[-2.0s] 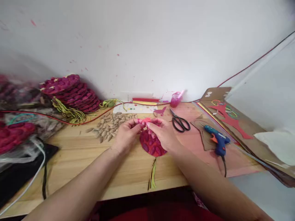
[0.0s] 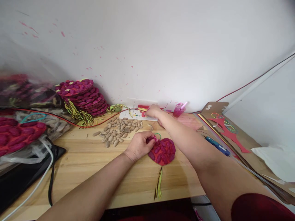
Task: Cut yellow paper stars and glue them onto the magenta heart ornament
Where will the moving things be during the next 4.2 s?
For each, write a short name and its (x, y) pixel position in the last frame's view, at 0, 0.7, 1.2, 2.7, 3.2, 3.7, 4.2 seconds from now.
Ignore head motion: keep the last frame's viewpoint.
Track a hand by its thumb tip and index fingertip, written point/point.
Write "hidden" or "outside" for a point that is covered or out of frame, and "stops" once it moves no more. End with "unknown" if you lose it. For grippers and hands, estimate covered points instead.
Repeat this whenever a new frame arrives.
folded yellow paper strip: (143, 109) (146, 110) (147, 104) (152, 130) (154, 126) (156, 125) (151, 126)
left hand: (155, 140)/(157, 143) (155, 140)/(156, 143) (155, 139)/(156, 143) (155, 130)/(152, 130) (148, 125)/(147, 127) (147, 123)/(146, 122) (148, 123)/(144, 122)
right hand: (143, 117)/(147, 114) (150, 110)/(152, 109) (153, 106)/(153, 104) (161, 131)/(160, 134) (169, 126)/(169, 121) (164, 130)/(164, 133) (164, 130)/(163, 129)

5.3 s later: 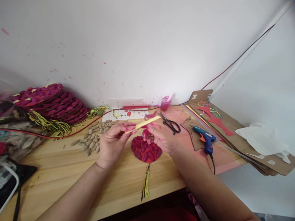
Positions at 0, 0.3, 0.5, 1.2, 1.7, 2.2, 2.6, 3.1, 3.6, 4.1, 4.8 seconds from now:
folded yellow paper strip: (144, 123) (153, 122) (153, 122) (153, 121) (151, 122) (156, 123) (154, 123) (155, 124) (154, 121) (157, 124) (154, 124)
left hand: (134, 131)/(133, 129) (132, 129)/(135, 121) (130, 126)/(133, 131) (131, 125)/(133, 127) (135, 128)/(134, 126) (140, 135)/(138, 126) (138, 132)/(136, 131) (138, 131)/(136, 126) (138, 132)/(137, 130) (139, 133)/(138, 127) (139, 132)/(136, 132)
right hand: (147, 125)/(145, 130) (149, 123)/(149, 126) (149, 122)/(149, 126) (148, 123)/(149, 125) (145, 125)/(146, 127) (143, 128)/(144, 129) (141, 129)/(140, 128) (140, 130)/(139, 129) (140, 130)/(140, 129) (140, 131)/(140, 131) (143, 126)/(145, 129)

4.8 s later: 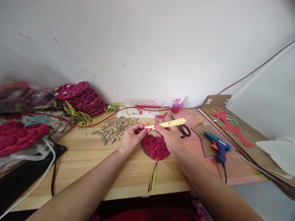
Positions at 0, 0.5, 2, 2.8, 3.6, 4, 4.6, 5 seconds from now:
folded yellow paper strip: (166, 124) (169, 122) (161, 126) (166, 123) (169, 123) (165, 121) (152, 122) (149, 123)
left hand: (151, 130)/(148, 130) (156, 126)/(151, 126) (147, 134)/(143, 134) (153, 129)/(150, 128) (152, 127)/(151, 124) (150, 125)/(149, 126) (147, 122)/(146, 125) (147, 123)/(147, 125)
right hand: (155, 125)/(156, 128) (162, 121)/(163, 123) (158, 125)/(160, 125) (155, 126)/(157, 129) (154, 126)/(154, 127) (155, 125)/(155, 130) (139, 113)/(138, 113) (135, 111)/(134, 110)

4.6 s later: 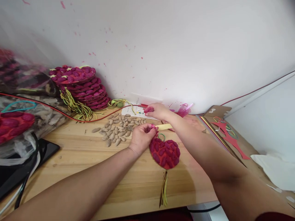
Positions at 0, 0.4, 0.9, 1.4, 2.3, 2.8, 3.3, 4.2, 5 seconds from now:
right hand: (146, 114)/(145, 113) (140, 111)/(139, 109) (142, 110)/(140, 109) (144, 112)/(142, 112) (144, 113)/(143, 112) (145, 113)/(143, 111) (145, 113)/(144, 111) (142, 112)/(140, 111) (146, 108)/(146, 107)

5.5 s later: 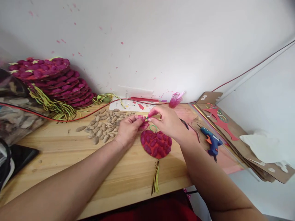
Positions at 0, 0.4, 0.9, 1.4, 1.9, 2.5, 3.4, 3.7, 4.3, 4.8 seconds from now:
folded yellow paper strip: (144, 115) (146, 115) (151, 115) (160, 106) (164, 109) (166, 108) (166, 108) (166, 108) (163, 108) (163, 108)
small green star template: (147, 118) (149, 119) (145, 116) (143, 112) (146, 115) stops
left hand: (148, 118)/(145, 119) (150, 119)/(147, 119) (146, 116)/(143, 117) (143, 114)/(141, 114) (147, 114)/(144, 115) (150, 117)/(146, 115) (150, 117)/(146, 114) (149, 116)/(145, 115) stops
right hand: (150, 119)/(149, 117) (152, 119)/(151, 118) (157, 112)/(156, 113) (148, 114)/(147, 114) (147, 114)/(146, 114) (149, 112)/(149, 114) (149, 113)/(148, 113) stops

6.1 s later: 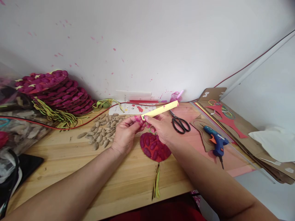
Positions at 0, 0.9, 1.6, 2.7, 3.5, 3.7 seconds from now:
left hand: (145, 121)/(142, 118) (139, 116)/(141, 119) (144, 119)/(143, 117) (143, 122)/(143, 119) (145, 120)/(143, 120) (144, 120)/(143, 121)

